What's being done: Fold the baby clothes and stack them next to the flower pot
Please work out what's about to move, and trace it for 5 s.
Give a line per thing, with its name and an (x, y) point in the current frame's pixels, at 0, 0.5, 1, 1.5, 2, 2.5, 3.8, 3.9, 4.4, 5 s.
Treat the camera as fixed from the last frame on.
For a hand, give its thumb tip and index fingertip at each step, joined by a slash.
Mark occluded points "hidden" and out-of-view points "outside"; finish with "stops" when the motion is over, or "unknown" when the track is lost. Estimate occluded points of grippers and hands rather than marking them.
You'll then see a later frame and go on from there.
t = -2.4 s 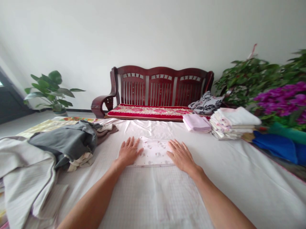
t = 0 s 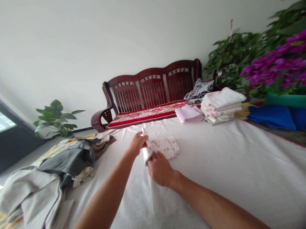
white floral baby garment: (160, 148) (157, 148) (158, 146) (160, 147) (161, 147) (160, 149) (159, 148) (158, 148) (157, 138) (160, 148)
left hand: (150, 136)/(148, 134) (159, 140)/(156, 135) (154, 149)/(156, 141) (161, 153)/(160, 144) (163, 156)/(162, 145) (160, 150)/(159, 141) (175, 154)/(171, 145) (171, 152)/(170, 145) (145, 132)/(149, 131) (147, 143)/(145, 138)
right hand: (148, 166)/(146, 161) (156, 141)/(154, 144) (164, 143)/(163, 136) (168, 146)/(165, 138) (168, 145)/(167, 141) (163, 148)/(162, 140) (177, 133)/(174, 133) (176, 133)/(173, 133) (171, 131)/(168, 131) (175, 136)/(174, 131)

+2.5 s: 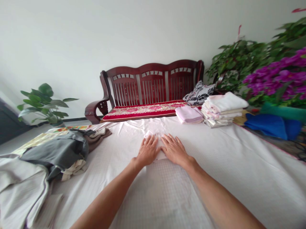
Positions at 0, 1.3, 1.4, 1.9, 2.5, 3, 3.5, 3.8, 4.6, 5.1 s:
white floral baby garment: (158, 146) (157, 146) (157, 145) (157, 135) (159, 146) (158, 147) (156, 146) (157, 142) (158, 143) (160, 143)
left hand: (159, 148)/(158, 139) (173, 153)/(170, 143) (170, 151)/(169, 143) (145, 129)/(149, 128) (146, 139)/(143, 134) (154, 146)/(153, 139) (142, 141)/(145, 141) (143, 142)/(145, 140) (144, 143)/(144, 137) (146, 144)/(146, 138)
right hand: (161, 146)/(160, 138) (177, 132)/(174, 132) (176, 132)/(173, 132) (172, 130)/(168, 130) (174, 135)/(174, 130) (162, 145)/(161, 137) (156, 148)/(156, 145) (155, 150)/(155, 151) (156, 146)/(157, 151) (157, 145)/(158, 148)

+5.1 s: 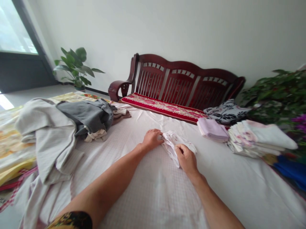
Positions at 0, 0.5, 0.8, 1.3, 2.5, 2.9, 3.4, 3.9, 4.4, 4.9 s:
left hand: (162, 140)/(164, 135) (161, 138)/(164, 137) (160, 139)/(162, 138) (162, 138)/(162, 141) (162, 137)/(160, 137) (161, 137)/(159, 137) (171, 143)/(176, 139) (174, 160)/(177, 146) (172, 158)/(180, 155) (171, 167)/(180, 152)
right hand: (176, 147)/(175, 150) (177, 148)/(174, 150) (175, 149)/(173, 154) (170, 154)/(169, 151) (171, 151)/(170, 156) (179, 147)/(175, 147) (181, 148)/(180, 141) (184, 148)/(183, 140) (192, 147)/(191, 143) (189, 148)/(186, 148)

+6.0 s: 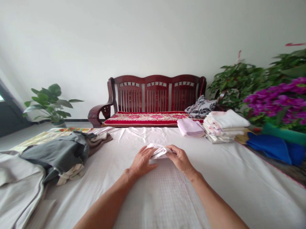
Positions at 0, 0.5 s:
white floral baby garment: (159, 151) (167, 152)
left hand: (156, 165)/(158, 151) (161, 159)/(161, 158)
right hand: (165, 151)/(163, 150) (170, 146)/(169, 140)

